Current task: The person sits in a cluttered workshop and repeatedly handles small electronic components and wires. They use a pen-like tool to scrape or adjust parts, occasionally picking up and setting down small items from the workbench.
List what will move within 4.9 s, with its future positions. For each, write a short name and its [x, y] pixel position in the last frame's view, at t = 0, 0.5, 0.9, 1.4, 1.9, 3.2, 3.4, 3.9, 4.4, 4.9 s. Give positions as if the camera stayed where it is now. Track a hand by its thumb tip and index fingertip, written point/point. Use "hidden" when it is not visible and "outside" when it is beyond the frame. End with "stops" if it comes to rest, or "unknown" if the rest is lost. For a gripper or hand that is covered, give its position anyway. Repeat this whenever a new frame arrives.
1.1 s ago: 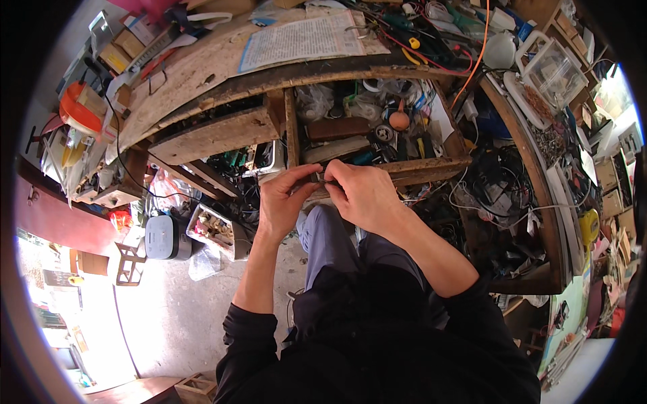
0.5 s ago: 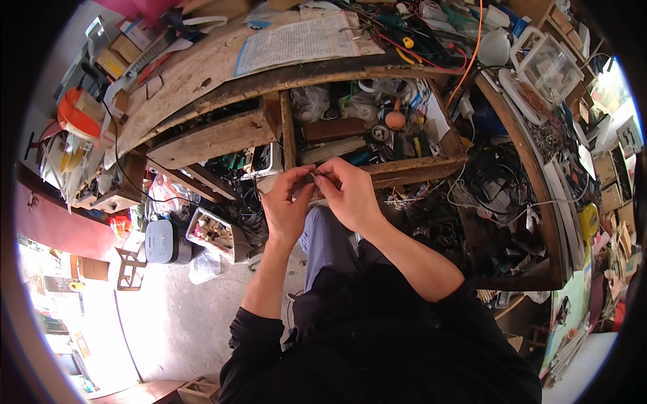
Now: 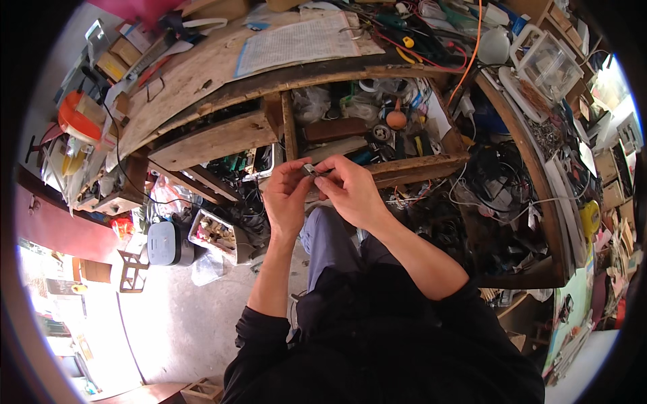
small square silver component: [309, 168] [310, 168] [304, 165] [307, 164] [311, 166] [333, 146] stops
left hand: [309, 179]/[302, 163] [309, 178]/[301, 165] [304, 173]/[296, 166] [306, 174]/[299, 164] [308, 176]/[303, 165] [204, 216]/[191, 214] [212, 203]/[202, 197] [330, 156]/[326, 140] stops
right hand: [317, 181]/[319, 171] [318, 179]/[317, 175] [313, 172]/[308, 162] [316, 174]/[311, 163] [321, 172]/[318, 164] [344, 147]/[337, 147] [344, 150]/[336, 149] [343, 151]/[335, 151] [341, 149]/[336, 145] [343, 154]/[341, 145]

